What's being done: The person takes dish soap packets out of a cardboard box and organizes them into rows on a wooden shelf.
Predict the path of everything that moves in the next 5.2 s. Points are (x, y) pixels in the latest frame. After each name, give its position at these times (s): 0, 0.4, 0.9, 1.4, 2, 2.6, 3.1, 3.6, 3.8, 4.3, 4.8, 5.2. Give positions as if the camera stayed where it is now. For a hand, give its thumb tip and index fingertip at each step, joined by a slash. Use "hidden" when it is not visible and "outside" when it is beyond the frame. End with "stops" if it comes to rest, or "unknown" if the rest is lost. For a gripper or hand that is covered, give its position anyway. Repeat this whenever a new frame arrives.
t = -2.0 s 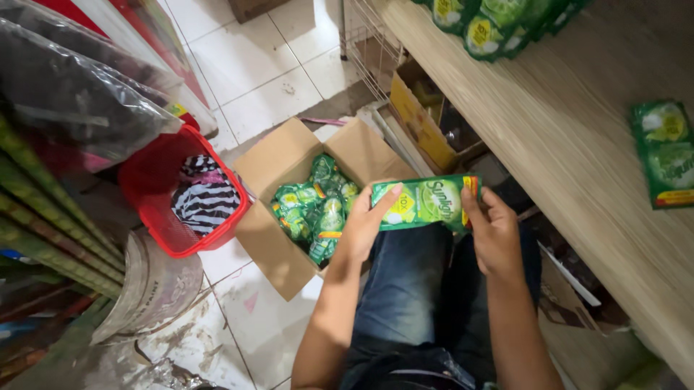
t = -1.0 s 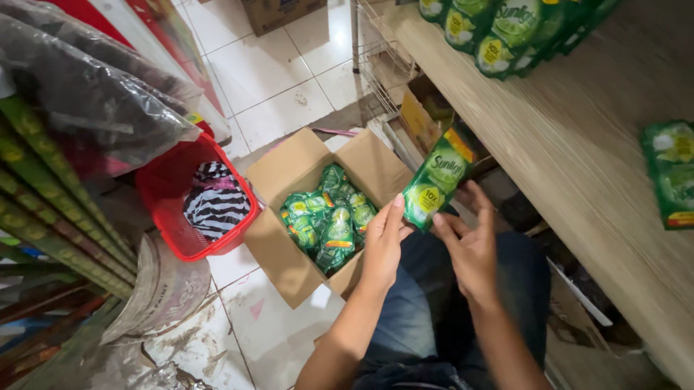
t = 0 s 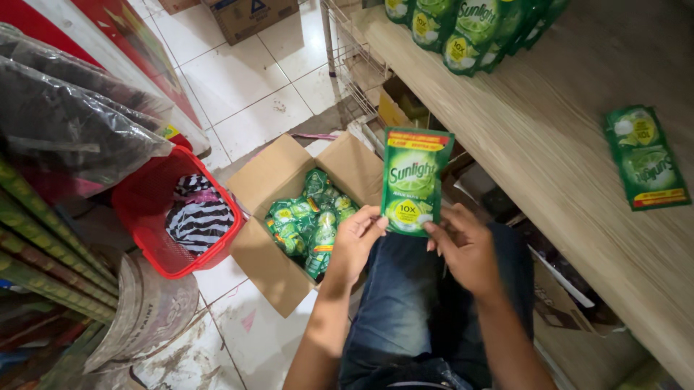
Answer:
green Sunlight dish soap packet: (413, 180) (451, 164) (657, 36) outside outside (620, 12) stops
green Sunlight dish soap packet: (645, 157) (645, 157) (645, 157) (645, 157) (645, 157) (628, 147) (590, 182) (606, 203) (602, 198) (569, 179) (544, 183) (553, 185)
left hand: (387, 220)/(394, 213) (410, 179)/(414, 173) (536, 76)/(543, 51) (528, 102)/(534, 70) (529, 105)/(535, 75) (531, 104)/(544, 82) (528, 161)/(557, 137) (543, 199)/(562, 184) (550, 200)/(560, 183) (531, 202)/(537, 192) (516, 187)/(516, 178) (521, 191)/(528, 173)
right hand: (425, 227)/(425, 210) (459, 200)/(462, 188) (605, 82)/(587, 88) (596, 44)/(583, 51) (578, 50)/(566, 53) (616, 160)/outside (591, 216)/(648, 182) (554, 229)/(586, 224) (561, 227)/(589, 226) (573, 225)/(583, 234) (543, 238)/(550, 236) (566, 213)/(561, 203)

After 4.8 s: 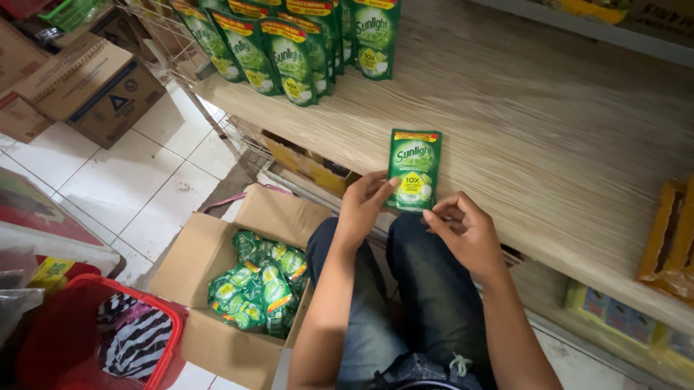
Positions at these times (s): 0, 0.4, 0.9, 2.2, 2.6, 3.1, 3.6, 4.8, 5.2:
green Sunlight dish soap packet: (414, 170) (421, 168) (383, 42) (376, 49) stops
green Sunlight dish soap packet: hidden hidden hidden hidden (272, 284) (272, 284) (289, 275) (279, 257) (265, 242)
green Sunlight dish soap packet: hidden hidden hidden hidden hidden hidden (271, 302) (266, 299) (256, 284)
left hand: (393, 182)/(395, 174) (397, 184)/(398, 167) (366, 91)/(345, 66) (324, 184)/(310, 160) (266, 321)/(254, 309) (283, 308)/(277, 288) (263, 313)/(242, 304) (263, 310)/(270, 309) (239, 281)/(251, 281)
right hand: (430, 215)/(435, 211) (440, 187)/(435, 180) (404, 51)/(401, 51) (371, 82)/(372, 67) (262, 286)/(248, 256) (307, 296)/(274, 274) (291, 276)/(287, 271) (277, 267)/(281, 263) (273, 237)/(268, 220)

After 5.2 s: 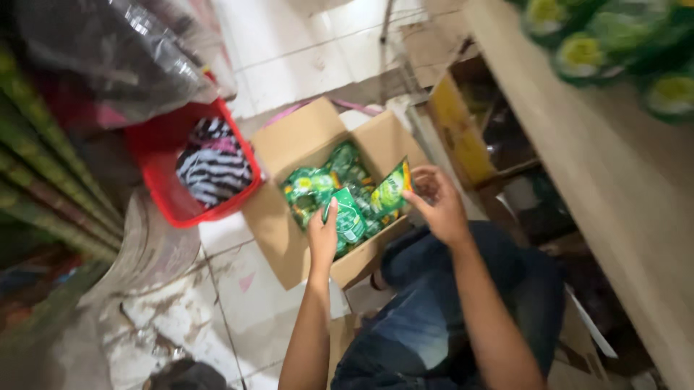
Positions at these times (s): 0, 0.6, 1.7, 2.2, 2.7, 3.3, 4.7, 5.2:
green Sunlight dish soap packet: (390, 190) outside outside outside outside outside hidden hidden
green Sunlight dish soap packet: (347, 217) (587, 286) outside outside outside outside outside outside
left hand: (334, 203)/(339, 208) (564, 249)/(570, 246) outside outside outside (645, 164)/(680, 111) outside (629, 254)/(628, 232)
right hand: (404, 192)/(410, 172) outside outside outside outside outside/(685, 152) outside (672, 292)/outside

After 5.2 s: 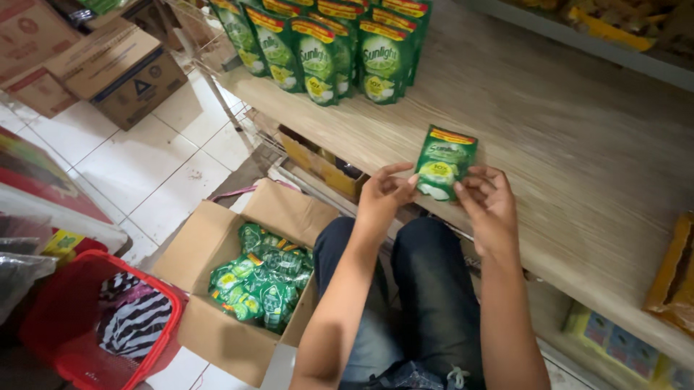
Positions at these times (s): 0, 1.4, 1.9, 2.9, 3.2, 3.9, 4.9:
green Sunlight dish soap packet: (444, 164) (413, 156) (415, 159) (382, 70) (379, 65) (395, 76) (395, 76)
left hand: (414, 179)/(412, 166) (402, 192)/(398, 168) (391, 198)/(388, 169) (369, 112)/(354, 80) (373, 122)/(358, 76) (316, 222)/(302, 194) (282, 298)/(271, 288)
right hand: (457, 186)/(471, 171) (427, 188)/(426, 167) (431, 193)/(427, 169) (389, 80)/(389, 81) (384, 90)/(390, 85) (308, 177)/(304, 169) (300, 275)/(295, 255)

